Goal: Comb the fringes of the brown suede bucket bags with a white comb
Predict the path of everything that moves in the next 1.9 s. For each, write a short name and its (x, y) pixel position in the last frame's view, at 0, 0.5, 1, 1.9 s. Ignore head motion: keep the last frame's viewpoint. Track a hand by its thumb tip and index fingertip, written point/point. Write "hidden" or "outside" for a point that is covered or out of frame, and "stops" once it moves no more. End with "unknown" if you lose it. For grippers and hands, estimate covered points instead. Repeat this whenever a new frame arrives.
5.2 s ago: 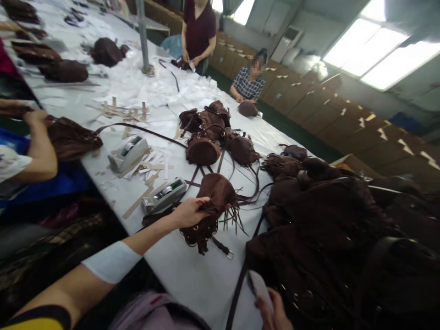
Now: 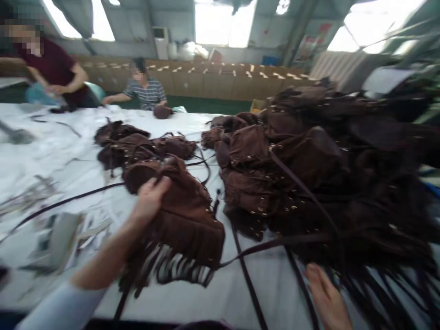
white comb: hidden hidden (216, 290) (213, 244)

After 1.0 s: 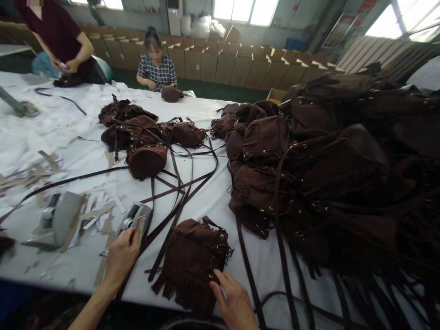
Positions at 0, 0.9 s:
white comb: (223, 290) (221, 240)
left hand: (143, 233)/(145, 236) (172, 239)/(167, 240)
right hand: (211, 279)/(209, 265) (225, 244)/(224, 246)

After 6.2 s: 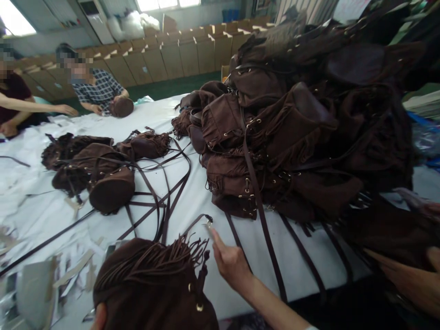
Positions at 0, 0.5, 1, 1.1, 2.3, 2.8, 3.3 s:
brown suede fringed bucket bag: hidden (142, 296) (170, 298) (174, 301) (175, 308) (164, 299) (146, 313)
white comb: (212, 233) (224, 263) (211, 255) (202, 259) (183, 263) (217, 280) (168, 164)
right hand: (217, 253)/(210, 233) (222, 255)/(218, 260) (206, 272)/(203, 260) (205, 277)/(199, 264) (193, 276)/(184, 257) (211, 266)/(207, 272) (165, 171)/(171, 172)

